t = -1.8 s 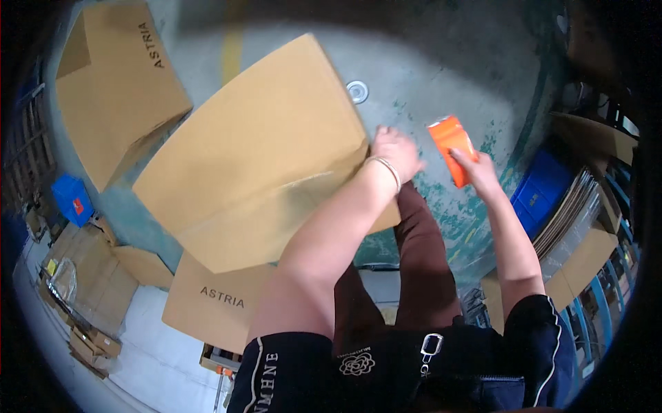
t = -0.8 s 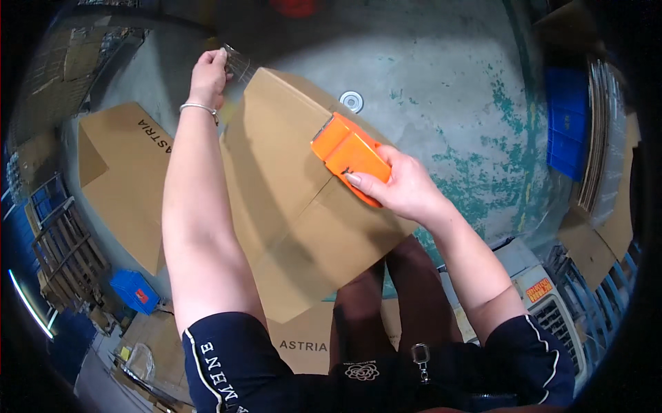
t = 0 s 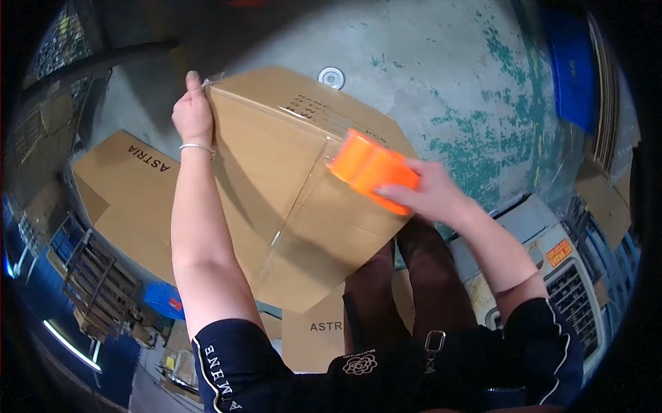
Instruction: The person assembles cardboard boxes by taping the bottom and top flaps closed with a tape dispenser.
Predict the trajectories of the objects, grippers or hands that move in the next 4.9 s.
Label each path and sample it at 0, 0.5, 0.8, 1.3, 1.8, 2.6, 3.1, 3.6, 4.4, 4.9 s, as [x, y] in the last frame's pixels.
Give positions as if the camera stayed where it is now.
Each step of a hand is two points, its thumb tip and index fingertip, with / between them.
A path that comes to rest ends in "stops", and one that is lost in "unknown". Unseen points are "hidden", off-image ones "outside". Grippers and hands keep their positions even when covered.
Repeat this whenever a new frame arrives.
orange tape dispenser: [372, 170] [454, 207] [439, 191] [443, 189] [474, 203] [487, 112] [185, 133] [388, 170] [328, 261] [250, 238]
ASTRIA cardboard box: [305, 186] [290, 191] [292, 186] [277, 181] [307, 195] [273, 210] [278, 228] [310, 230] [291, 258] [291, 258]
left hand: [188, 76]/[203, 95] [177, 73]/[183, 87] [335, 159]/[348, 127] [438, 190]/[428, 179] [326, 53]/[281, 11] [429, 245]/[426, 229] [344, 283]/[346, 253] [317, 273]/[314, 282] [281, 260]/[286, 249] [183, 246]/[185, 241]
right hand: [384, 197]/[390, 180] [461, 223]/[465, 214] [443, 201]/[444, 195] [441, 198]/[446, 197] [475, 209]/[471, 209] [472, 159]/[474, 132] [211, 144]/[208, 128] [406, 198]/[395, 183] [367, 292]/[350, 267] [260, 255]/[280, 229]

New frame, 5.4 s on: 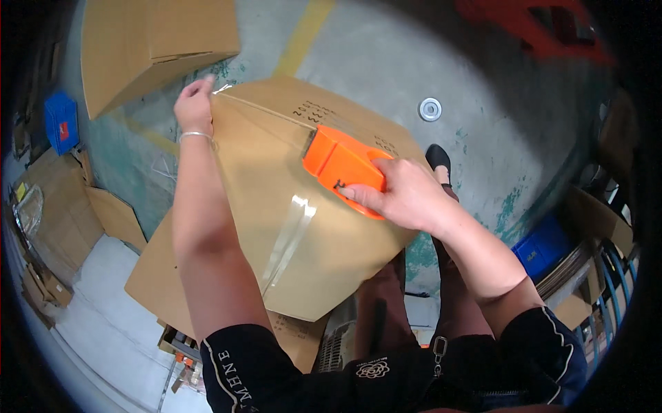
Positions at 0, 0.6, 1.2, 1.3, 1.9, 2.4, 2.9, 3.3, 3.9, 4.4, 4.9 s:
orange tape dispenser: [345, 168] [462, 217] [451, 203] [447, 194] [460, 185] [492, 191] [497, 200] [524, 204] [539, 196] [536, 229] [596, 222]
ASTRIA cardboard box: [305, 201] [318, 194] [311, 180] [307, 180] [303, 186] [310, 199] [297, 163] stops
left hand: [204, 78]/[213, 86] [194, 74]/[211, 92] [432, 230]/[447, 201] [440, 235]/[458, 209] [439, 179]/[425, 171] [244, 70]/[209, 70] [391, 129]/[374, 115] [411, 119]/[393, 119] [414, 111]/[404, 112] unknown
right hand: [344, 192]/[374, 184] [474, 240]/[476, 228] [454, 223]/[453, 210] [452, 220]/[450, 207] [454, 200]/[466, 204] [481, 200]/[480, 196] [484, 207]/[483, 202] [520, 211]/[513, 202] [533, 209]/[527, 196] [527, 242]/[528, 231] [587, 231]/[583, 221]

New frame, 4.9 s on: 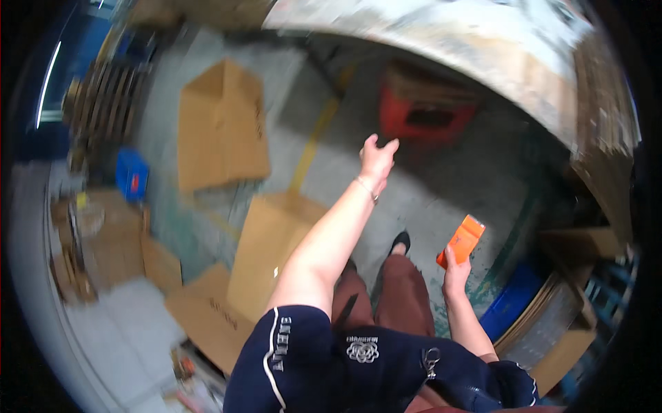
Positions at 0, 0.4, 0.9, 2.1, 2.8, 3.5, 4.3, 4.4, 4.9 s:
orange tape dispenser: [462, 241] [396, 258] [376, 253] [230, 172] [287, 222] [267, 267] [313, 188] [348, 197] [375, 214]
ASTRIA cardboard box: [274, 243] [281, 273] [294, 261] [170, 176] [173, 159] stops
ASTRIA cardboard box: [212, 315] [212, 315] [212, 315] [212, 315] [220, 338] [224, 316] [334, 249] [342, 255] [356, 264]
left hand: [383, 143]/[369, 141] [256, 274]/[250, 279] [251, 234]/[238, 236] [178, 270]/[195, 267] [232, 356]/[223, 365] [239, 348]/[234, 346] [332, 294]/[332, 280] [329, 301]/[326, 289] [275, 338]/[278, 334]
right hand: [445, 248]/[448, 245] [391, 260]/[395, 259] [366, 236]/[363, 241] [220, 190]/[227, 179] [290, 234]/[294, 229] [266, 287]/[275, 279] [328, 206]/[329, 203] [361, 219]/[365, 212] [395, 239]/[391, 226]

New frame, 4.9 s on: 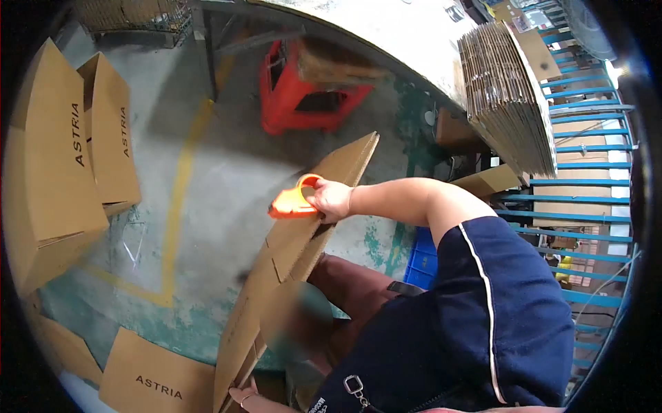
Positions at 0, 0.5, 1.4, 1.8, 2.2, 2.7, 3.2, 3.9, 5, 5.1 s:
orange tape dispenser: [296, 199] [316, 137] [253, 200] [255, 194] [230, 228] [174, 327] [254, 242] [191, 197] [256, 250] [256, 250]
ASTRIA cardboard box: [284, 263] [228, 297] [207, 291] [212, 292] [206, 290] [200, 277] [202, 282] [199, 291] [213, 283] [213, 283]
left hand: [228, 384]/[228, 378] [188, 387]/[179, 379] [222, 307]/[188, 302] [247, 369]/[225, 344] [268, 382]/[255, 362] [241, 378]/[235, 363] [245, 371]/[237, 356] [210, 314]/[193, 311] [227, 266]/[232, 260] [230, 260]/[238, 253]
right hand: [325, 219]/[317, 207] [320, 175]/[324, 159] [244, 231]/[258, 206] [262, 217]/[250, 205] [238, 239]/[230, 238] [191, 326]/[188, 326] [271, 253]/[257, 253] [205, 228]/[196, 210] [273, 256]/[267, 250] [272, 257]/[268, 249]

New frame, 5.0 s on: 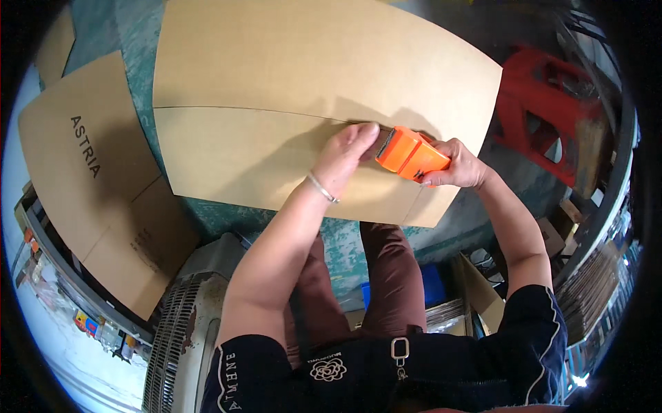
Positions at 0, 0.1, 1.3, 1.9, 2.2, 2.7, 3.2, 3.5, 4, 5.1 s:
orange tape dispenser: [412, 155] [411, 155] [264, 114] [257, 118] [249, 113] [432, 142] [472, 173] [479, 168] [453, 148] [460, 244]
ASTRIA cardboard box: [316, 114] [316, 114] [294, 97] [288, 97] [290, 94] [331, 106] [377, 108] [389, 107] [421, 99] [441, 123]
left hand: [370, 126]/[371, 124] [379, 125]/[389, 129] [143, 81]/[152, 86] [184, 89]/[170, 86] [228, 128]/[211, 69] [229, 146]/[222, 77] unknown
right hand: [423, 186]/[419, 170] [423, 186]/[420, 170] [259, 136]/[300, 126] [256, 140]/[290, 131] [241, 129]/[277, 121] [438, 158]/[448, 150] [481, 190]/[485, 182] [487, 185]/[489, 177] [459, 159]/[459, 154] [457, 262]/[447, 251]

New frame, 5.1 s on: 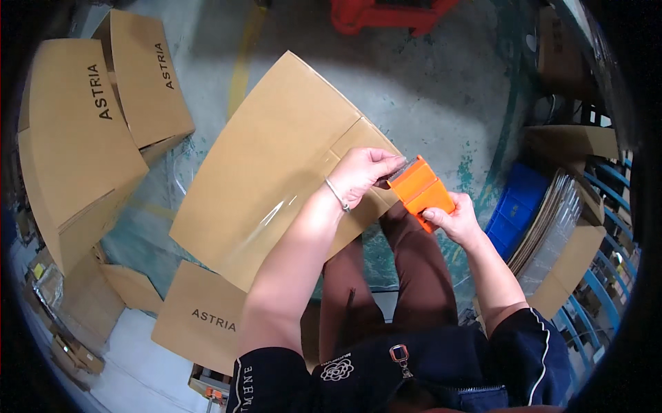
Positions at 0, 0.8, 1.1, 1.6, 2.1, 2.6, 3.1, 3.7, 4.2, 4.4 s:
orange tape dispenser: [421, 191] [366, 132] [368, 134] [435, 206] [418, 199] [416, 191] [413, 211] [440, 212] [450, 207] [448, 198]
ASTRIA cardboard box: [284, 176] [301, 170] [305, 169] [300, 175] [328, 162] [304, 158] [300, 159] [311, 170] [292, 168] [292, 168]
left hand: [401, 161]/[402, 165] [276, 54]/[271, 61] [272, 40]/[265, 60] [268, 44]/[264, 55] [345, 86]/[350, 70] [418, 194]/[411, 185] [420, 186]/[407, 179] [343, 48]/[327, 18] [390, 170]/[384, 145] [327, 156]/[295, 129]
right hand: [424, 212]/[422, 203] [374, 148]/[382, 148] [372, 148]/[383, 147] [444, 222]/[449, 216] [419, 211]/[422, 205] [410, 205]/[418, 206] [407, 217]/[417, 222] [438, 211]/[440, 221] [445, 206]/[450, 211] [440, 198]/[440, 196]

